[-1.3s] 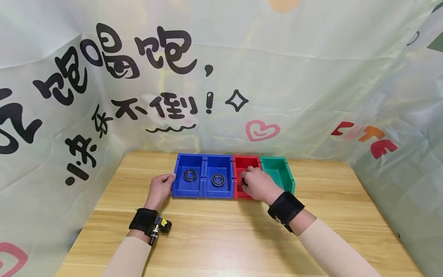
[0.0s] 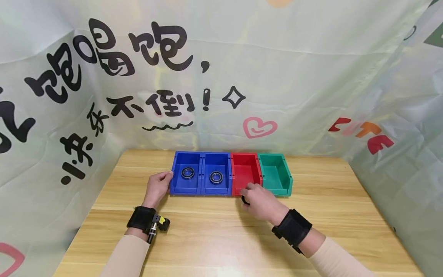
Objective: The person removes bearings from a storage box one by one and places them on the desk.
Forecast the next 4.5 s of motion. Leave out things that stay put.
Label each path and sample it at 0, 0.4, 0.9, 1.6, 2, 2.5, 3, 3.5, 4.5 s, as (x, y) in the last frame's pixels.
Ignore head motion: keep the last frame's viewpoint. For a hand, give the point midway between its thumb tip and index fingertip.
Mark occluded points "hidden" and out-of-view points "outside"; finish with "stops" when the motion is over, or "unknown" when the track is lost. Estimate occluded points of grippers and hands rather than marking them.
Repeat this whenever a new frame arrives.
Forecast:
black and silver ball bearing: (246, 199) (245, 206) (245, 210) stops
right hand: (246, 203) (244, 209) (244, 215) (245, 218) (245, 218) (245, 218) (245, 218) (242, 212) (247, 179)

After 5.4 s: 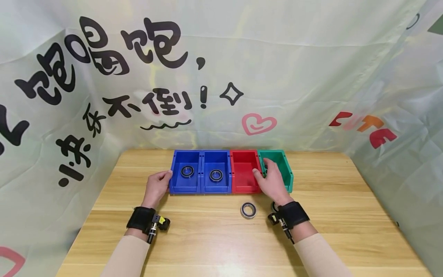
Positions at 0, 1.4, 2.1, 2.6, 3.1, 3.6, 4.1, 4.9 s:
left hand: (175, 173) (175, 173) (175, 172) (175, 172) (174, 170) (180, 165) (195, 163) (221, 169)

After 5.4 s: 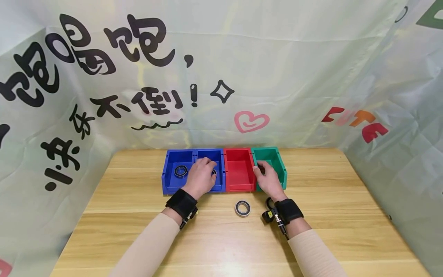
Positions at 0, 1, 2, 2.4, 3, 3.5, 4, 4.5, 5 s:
left hand: (220, 170) (222, 174) (220, 175) (220, 175) (221, 174) (221, 178) (222, 189) (222, 202) (221, 209)

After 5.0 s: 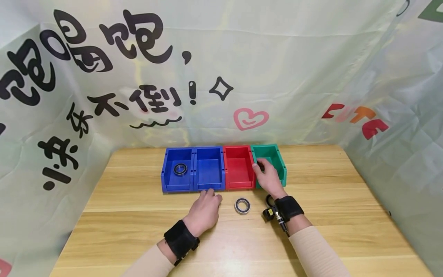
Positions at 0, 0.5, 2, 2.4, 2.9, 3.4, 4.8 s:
left hand: (221, 207) (221, 210) (223, 200) (207, 180) (191, 170) (190, 170) (191, 166)

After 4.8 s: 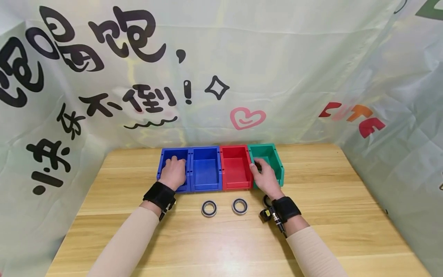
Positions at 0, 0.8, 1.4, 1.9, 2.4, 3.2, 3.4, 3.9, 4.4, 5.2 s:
left hand: (187, 167) (187, 169) (187, 169) (186, 169) (186, 170) (185, 178) (185, 184) (185, 196) (184, 207) (184, 213)

